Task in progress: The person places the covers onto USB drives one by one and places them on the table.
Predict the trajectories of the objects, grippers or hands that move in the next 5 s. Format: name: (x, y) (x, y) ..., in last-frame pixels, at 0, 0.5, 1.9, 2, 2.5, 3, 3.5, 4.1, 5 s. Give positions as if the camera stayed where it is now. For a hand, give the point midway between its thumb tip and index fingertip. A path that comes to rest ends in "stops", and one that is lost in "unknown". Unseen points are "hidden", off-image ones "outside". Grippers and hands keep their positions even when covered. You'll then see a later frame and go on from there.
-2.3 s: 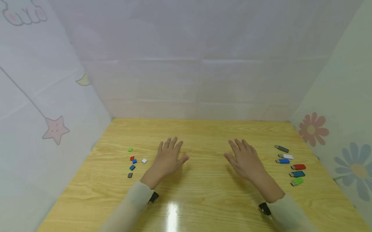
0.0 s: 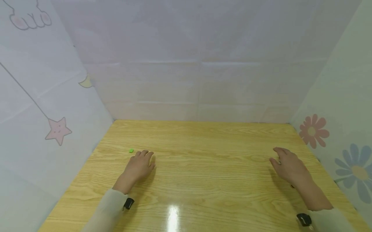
white USB drive: (287, 158) (287, 158) (287, 158) (287, 158) (287, 158) (288, 157) (282, 154) (268, 155) (254, 157)
white USB cap: hidden hidden hidden hidden hidden hidden hidden (158, 159) (169, 157)
left hand: (157, 160) (155, 161) (152, 163) (152, 163) (152, 164) (152, 164) (154, 162) (163, 161) (174, 159)
right hand: (276, 154) (281, 154) (295, 159) (295, 159) (293, 158) (296, 160) (287, 155) (272, 156) (259, 158)

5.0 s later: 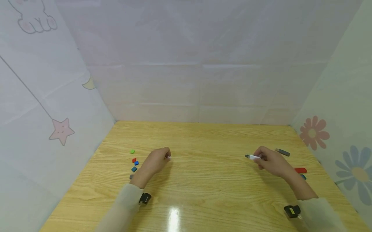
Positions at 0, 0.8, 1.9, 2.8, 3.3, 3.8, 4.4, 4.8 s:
white USB drive: (253, 157) (243, 157) (231, 158) (219, 161) (214, 161) stops
white USB cap: (169, 157) (180, 158) (190, 157) (198, 158) (202, 159) (203, 159) stops
left hand: (174, 159) (185, 159) (196, 159) (204, 160) (207, 160) (209, 161) stops
right hand: (259, 159) (249, 160) (235, 161) (224, 163) (220, 163) (218, 163) stops

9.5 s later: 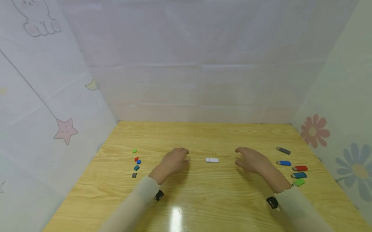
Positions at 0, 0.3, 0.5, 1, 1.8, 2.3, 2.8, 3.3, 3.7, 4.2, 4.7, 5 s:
left hand: (192, 159) (186, 158) (182, 158) (172, 157) (159, 157) (153, 159) (148, 160) (144, 162) stops
right hand: (239, 157) (247, 159) (251, 159) (259, 160) (273, 162) (280, 163) (287, 163) (289, 165) (289, 165) (288, 165) stops

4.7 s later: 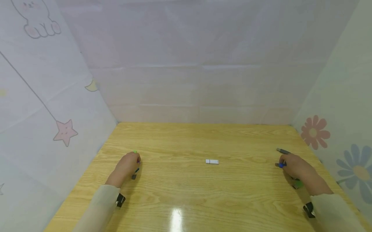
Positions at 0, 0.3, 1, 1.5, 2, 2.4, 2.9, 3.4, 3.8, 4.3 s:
bright blue USB drive: (281, 165) (281, 164) (276, 160) (268, 161) (262, 161) (258, 162) (254, 162) (249, 161) (246, 161) (242, 161)
bright blue USB cap: hidden hidden (142, 158) (150, 158) (159, 158) (163, 158) (168, 159) (174, 158) (178, 159) (184, 159)
left hand: (143, 164) (142, 164) (147, 162) (155, 159) (164, 159) (168, 159) (174, 159) (180, 159) (184, 160) (190, 161)
right hand: (287, 167) (286, 167) (278, 162) (270, 162) (264, 164) (261, 165) (257, 165) (252, 164) (248, 164) (245, 164)

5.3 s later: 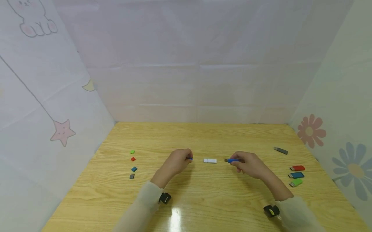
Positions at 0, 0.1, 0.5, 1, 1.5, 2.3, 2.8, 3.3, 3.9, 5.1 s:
bright blue USB drive: (232, 160) (231, 160) (229, 161) (224, 161) (221, 161) (216, 162) (215, 161) (215, 162) (215, 161) (214, 164)
bright blue USB cap: (190, 159) (191, 159) (194, 159) (196, 160) (199, 160) (203, 161) (207, 161) (208, 162) (210, 161) (207, 164)
left hand: (196, 161) (197, 161) (200, 161) (202, 161) (205, 162) (209, 163) (211, 164) (212, 164) (214, 163) (211, 166)
right hand: (235, 164) (235, 164) (231, 164) (227, 164) (223, 164) (218, 165) (217, 165) stops

